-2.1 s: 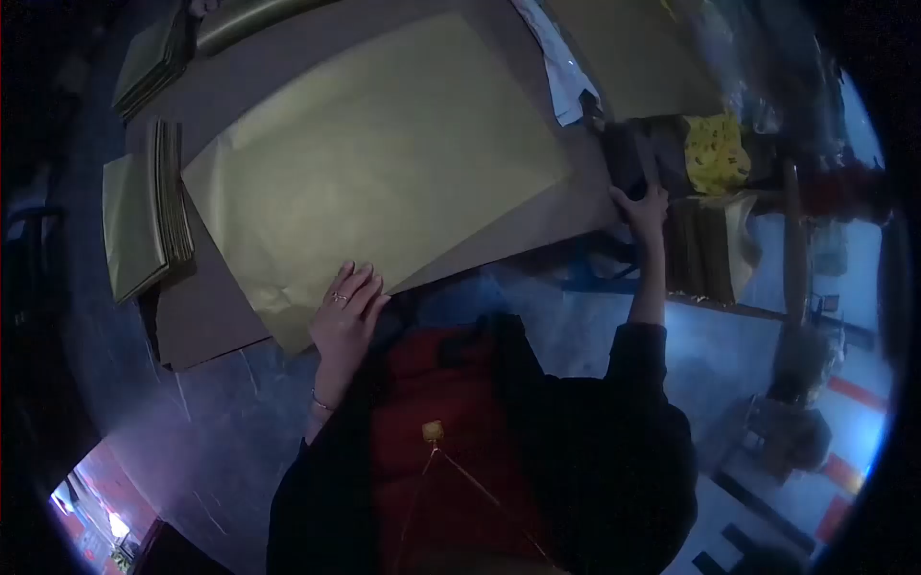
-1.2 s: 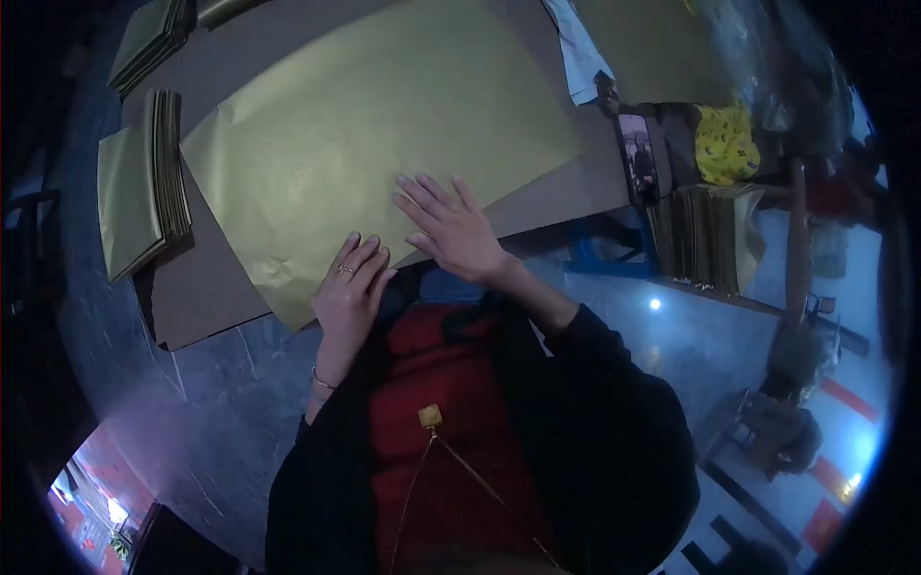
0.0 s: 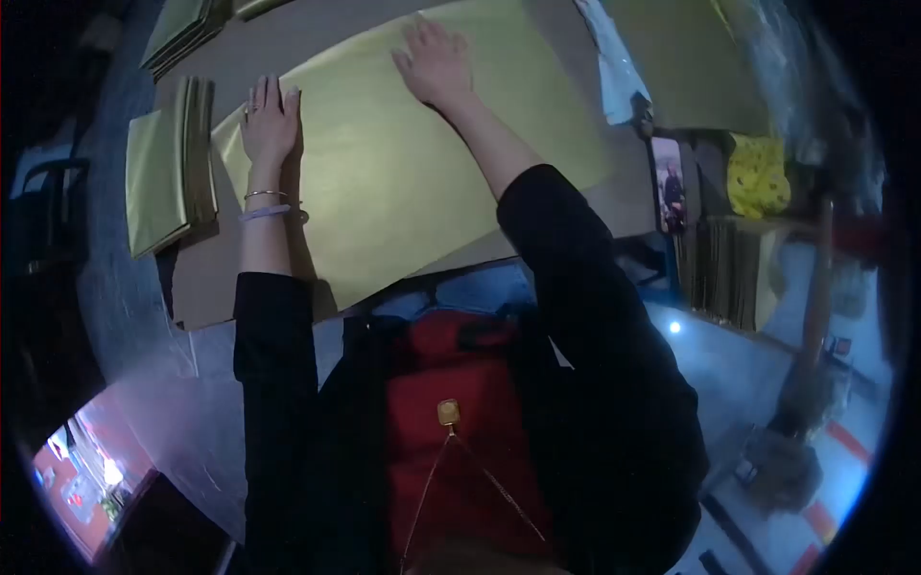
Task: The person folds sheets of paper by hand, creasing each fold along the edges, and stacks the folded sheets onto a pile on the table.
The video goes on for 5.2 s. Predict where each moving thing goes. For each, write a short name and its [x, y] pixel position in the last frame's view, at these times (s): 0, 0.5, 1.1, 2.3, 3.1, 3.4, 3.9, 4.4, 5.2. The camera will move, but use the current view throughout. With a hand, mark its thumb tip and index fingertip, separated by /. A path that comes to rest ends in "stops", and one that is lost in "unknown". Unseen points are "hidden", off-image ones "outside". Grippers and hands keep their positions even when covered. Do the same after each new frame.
large gold paper sheet: [410, 151] [379, 154] [424, 161] [494, 159] [387, 172] [395, 148] [387, 127] [405, 171] [406, 182]
left hand: [295, 92]/[270, 74] [258, 117]/[228, 108] [258, 111]/[238, 103] [448, 268]/[466, 232] [350, 267]/[350, 264] [322, 190]/[307, 202] [340, 197]/[352, 187] [320, 237]/[320, 241] [332, 238]/[338, 239]
right hand: [393, 53]/[409, 24] [479, 8]/outside [548, 7]/[538, 5] [496, 257]/[481, 245] [655, 207]/[658, 205] [656, 207]/[661, 205] [667, 173]/[670, 161] [643, 151]/[642, 135] [668, 158]/[667, 139]

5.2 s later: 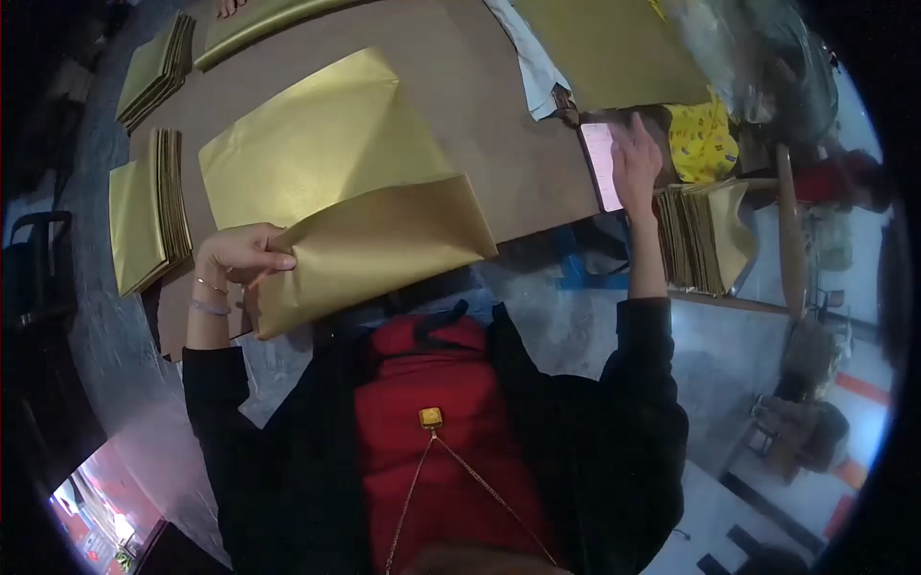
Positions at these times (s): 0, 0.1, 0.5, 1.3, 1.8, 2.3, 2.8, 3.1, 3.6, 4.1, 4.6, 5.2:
large gold paper sheet: [345, 198] [347, 197] [345, 206] [310, 165] [363, 200] [363, 219] [365, 236] [353, 200] [365, 185] [360, 189] [359, 190] [353, 197]
left hand: [293, 265]/[300, 267] [292, 269]/[300, 266] [300, 288]/[294, 283] [249, 227]/[265, 204] [261, 261]/[257, 245] [246, 328]/[251, 311] [292, 391]/[313, 362] [228, 226]/[225, 225] [272, 163]/[263, 165] [280, 159]/[263, 168] [280, 160]/[270, 167] [280, 172]/[267, 172]
right hand: [616, 145]/[612, 127] [620, 143]/[618, 128] [604, 157]/[602, 142] [625, 219]/[621, 206] [479, 228]/[475, 168] [447, 219]/[449, 159] [477, 248]/[449, 241] [465, 215]/[464, 203] [459, 191]/[462, 170] [581, 180]/[626, 162] [584, 184]/[616, 164] [429, 105]/[436, 106]

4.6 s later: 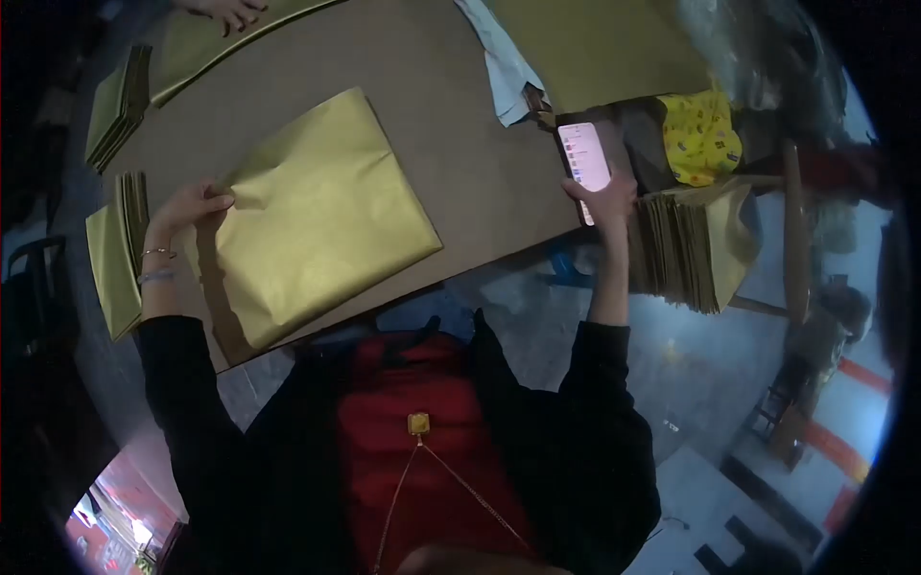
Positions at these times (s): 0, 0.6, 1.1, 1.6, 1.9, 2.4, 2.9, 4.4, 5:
large gold paper sheet: [319, 218] [310, 232] [302, 227] [309, 224] [301, 221] [287, 224] [278, 232] stops
left hand: [234, 200]/[227, 206] [237, 211]/[227, 209] [240, 203]/[227, 206] [241, 207]/[232, 206] [240, 206]/[231, 203] [214, 210]/[210, 210] [192, 238]/[188, 234] [194, 229]/[183, 229] [198, 209]/[197, 192]
right hand: [566, 192]/[603, 166] [379, 124]/[390, 121] [376, 124]/[392, 125] [375, 128]/[394, 124] [372, 124]/[374, 108] [377, 125]/[368, 108] stops

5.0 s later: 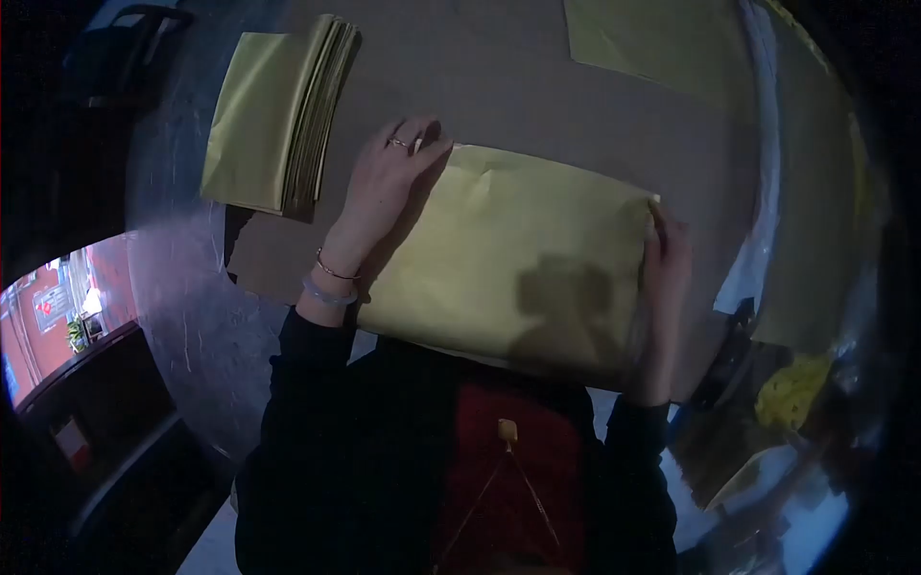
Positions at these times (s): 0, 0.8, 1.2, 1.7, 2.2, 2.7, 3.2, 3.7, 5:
left hand: [428, 154]/[441, 135] [478, 195]/[488, 153] [477, 195]/[481, 153] stops
right hand: [653, 228]/[656, 204] [657, 230]/[664, 208] [618, 197]/[623, 164] [609, 203]/[616, 179] [614, 202]/[622, 177] [655, 216]/[660, 223] stops

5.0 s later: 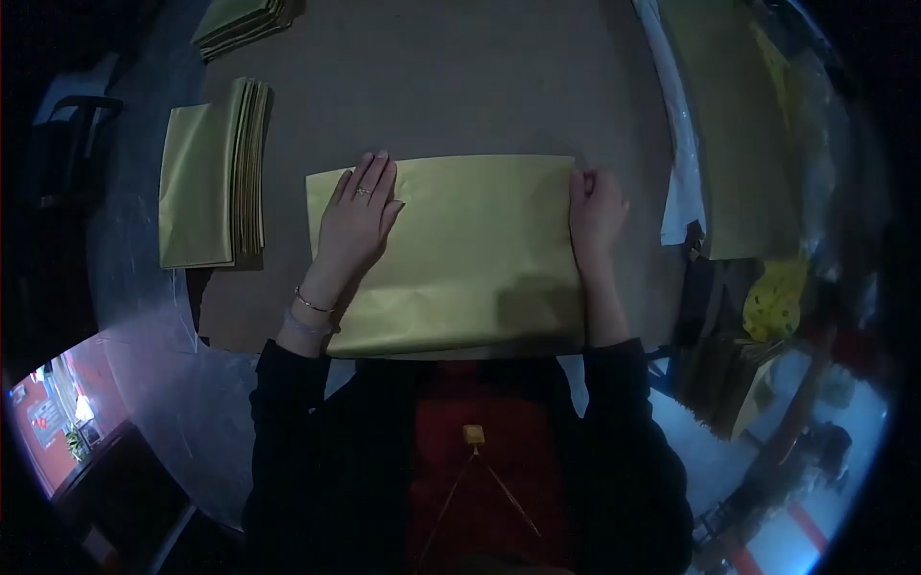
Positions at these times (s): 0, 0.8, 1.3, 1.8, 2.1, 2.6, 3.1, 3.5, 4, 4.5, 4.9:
left hand: [398, 203]/[390, 163] [408, 205]/[408, 178] [459, 214]/[449, 170] [458, 214]/[438, 167] [460, 206]/[447, 168] [392, 268]/[362, 234] [445, 291]/[429, 252] [439, 287]/[424, 250] [424, 290]/[415, 253] [362, 299]/[335, 269] [359, 297]/[335, 267]
right hand: [575, 175]/[582, 179] [572, 178]/[565, 160] [574, 181]/[568, 160] [477, 250]/[482, 210] [466, 264]/[468, 226] [467, 264]/[466, 226] [465, 264]/[463, 227] [458, 269]/[460, 234] [499, 289]/[522, 253] [576, 286]/[611, 261] [381, 364]/[375, 318]

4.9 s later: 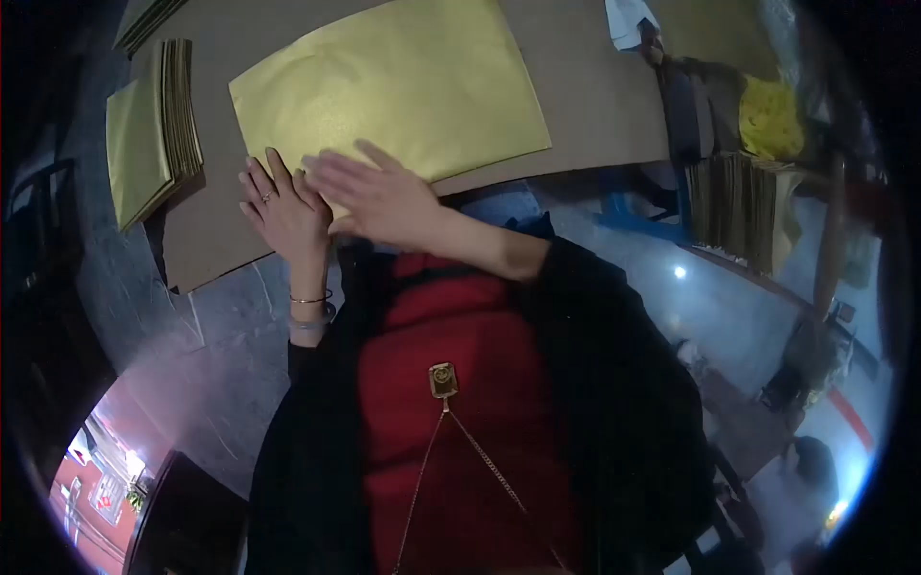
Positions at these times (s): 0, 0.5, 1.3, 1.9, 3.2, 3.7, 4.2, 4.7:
large gold paper sheet: [389, 103] [377, 104] [388, 99] [389, 98] [322, 123] [314, 123] [390, 98] [400, 107]
left hand: [301, 172]/[271, 149] [298, 174]/[269, 152] [444, 201]/[433, 148] [452, 220]/[443, 160] [328, 256]/[315, 230] [336, 244]/[314, 220] [342, 220]/[321, 215] [432, 227]/[436, 178]
right hand: [337, 231]/[314, 175] [539, 139]/[547, 102] [535, 118]/[542, 119] [492, 159]/[499, 130] [342, 216]/[297, 180] [339, 206]/[296, 167] [551, 140]/[535, 114] [535, 133]/[517, 120]

